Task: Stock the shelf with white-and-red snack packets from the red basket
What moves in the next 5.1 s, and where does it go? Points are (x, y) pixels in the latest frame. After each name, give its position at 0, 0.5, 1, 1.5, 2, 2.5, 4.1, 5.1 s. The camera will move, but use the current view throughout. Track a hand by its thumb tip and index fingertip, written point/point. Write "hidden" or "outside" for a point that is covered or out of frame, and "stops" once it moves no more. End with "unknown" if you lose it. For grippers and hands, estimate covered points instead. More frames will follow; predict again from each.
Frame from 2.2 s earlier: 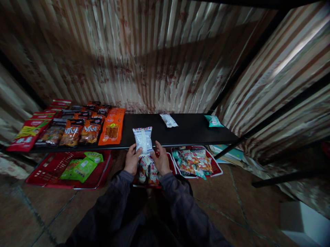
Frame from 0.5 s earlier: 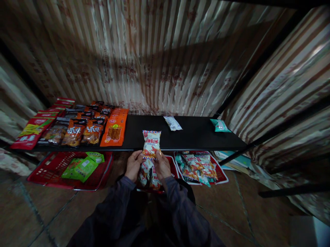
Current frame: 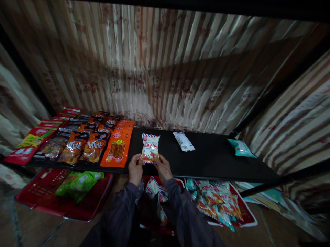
white-and-red snack packet: (150, 149) (145, 133) (142, 130) (141, 128) stops
white-and-red snack packet: (184, 141) (184, 141) (184, 141) (184, 141) (184, 141) (184, 141) (186, 141) (162, 164)
left hand: (142, 158)/(141, 155) (139, 143)/(139, 138) (139, 138)/(137, 133) (139, 138)/(138, 131) (139, 139)/(138, 132) (139, 139)/(139, 132) (152, 153)/(155, 151) (153, 162)/(154, 161)
right hand: (154, 155)/(153, 153) (148, 139)/(151, 135) (146, 135)/(146, 133) (144, 133)/(145, 131) (144, 133)/(145, 130) (144, 133)/(145, 130) (175, 145)/(177, 136) (170, 174)/(167, 170)

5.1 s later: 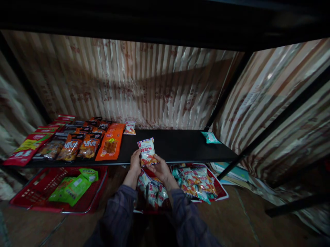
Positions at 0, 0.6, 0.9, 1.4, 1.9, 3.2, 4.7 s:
white-and-red snack packet: (147, 152) (147, 157) (146, 159) (145, 166) (147, 160) (147, 160) (141, 162)
left hand: (141, 150)/(141, 150) (140, 146)/(138, 148) (139, 147)/(137, 148) (142, 151)/(141, 152) (142, 151)/(141, 153) (142, 152)/(139, 154) (134, 149)/(133, 152)
right hand: (154, 157)/(151, 155) (153, 170)/(154, 170) (153, 172)/(154, 174) (152, 176)/(153, 179) (153, 170)/(155, 174) (148, 175)/(152, 173) (152, 175)/(154, 171)

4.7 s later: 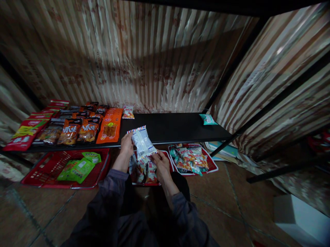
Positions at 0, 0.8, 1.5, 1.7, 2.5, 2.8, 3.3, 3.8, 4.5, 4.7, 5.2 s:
white-and-red snack packet: (142, 143) (143, 147) (146, 145) (147, 146) (144, 146) (146, 150) (154, 144) (148, 141) (138, 134) (137, 134) (136, 136)
left hand: (134, 131)/(133, 134) (137, 134)/(135, 135) (138, 135)/(138, 138) (138, 136)/(137, 137) (141, 135)/(140, 139) (145, 136)/(144, 140) (146, 137)/(144, 139) (146, 144)/(144, 141) (135, 138)/(134, 133) (134, 138)/(133, 133) (132, 131)/(132, 132)
right hand: (153, 153)/(154, 151) (155, 155)/(155, 152) (156, 153)/(159, 154) (157, 154)/(159, 153) (153, 161)/(147, 149) (144, 160)/(150, 146) (157, 150)/(159, 145) (153, 145)/(152, 144) (142, 137)/(141, 137) (140, 136)/(140, 135) (138, 140)/(139, 137)

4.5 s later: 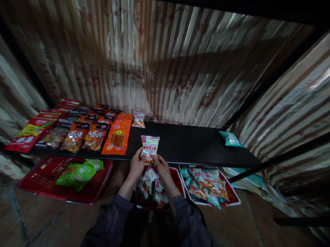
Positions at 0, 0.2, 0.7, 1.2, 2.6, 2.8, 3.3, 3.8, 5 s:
white-and-red snack packet: (150, 150) (148, 149) (148, 153) (147, 145) (141, 126) stops
left hand: (146, 154)/(144, 147) (144, 153)/(143, 147) (143, 145)/(143, 146) (140, 140)/(141, 137) (139, 133)/(138, 127) stops
right hand: (155, 156)/(153, 153) (153, 154)/(151, 151) (151, 159)/(151, 153) (149, 148)/(150, 144) (143, 129)/(145, 126) (143, 128)/(144, 126) (143, 128)/(144, 126) (143, 129)/(145, 127) (143, 131)/(145, 127)

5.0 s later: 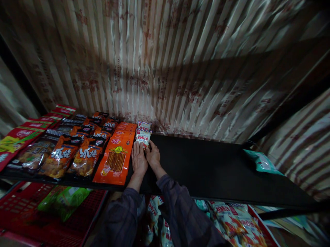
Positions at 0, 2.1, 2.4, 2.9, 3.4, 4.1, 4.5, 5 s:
white-and-red snack packet: hidden (139, 204) (141, 203) (148, 215) (166, 224) outside outside outside
right hand: (148, 148)/(149, 141) outside (160, 238)/(154, 237) unknown

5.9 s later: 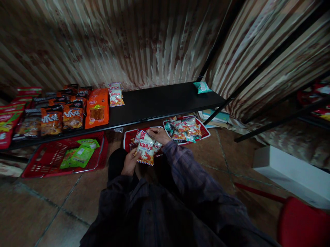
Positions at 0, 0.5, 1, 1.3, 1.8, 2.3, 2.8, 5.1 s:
white-and-red snack packet: (145, 147) (141, 145) (138, 140) (139, 140) (140, 141) (141, 141) (140, 139) (138, 135)
left hand: (141, 151)/(142, 148) (137, 150)/(138, 146) (134, 145)/(136, 143) (136, 144)/(137, 142) (136, 139)/(136, 137) (138, 138)/(138, 136) (136, 133)/(136, 135) unknown
right hand: (147, 132)/(146, 134) (149, 132)/(149, 133) (147, 134)/(146, 132) (143, 142)/(142, 139) (145, 141)/(143, 138) (147, 137)/(146, 136) (147, 136)/(146, 137) (152, 138)/(150, 138)

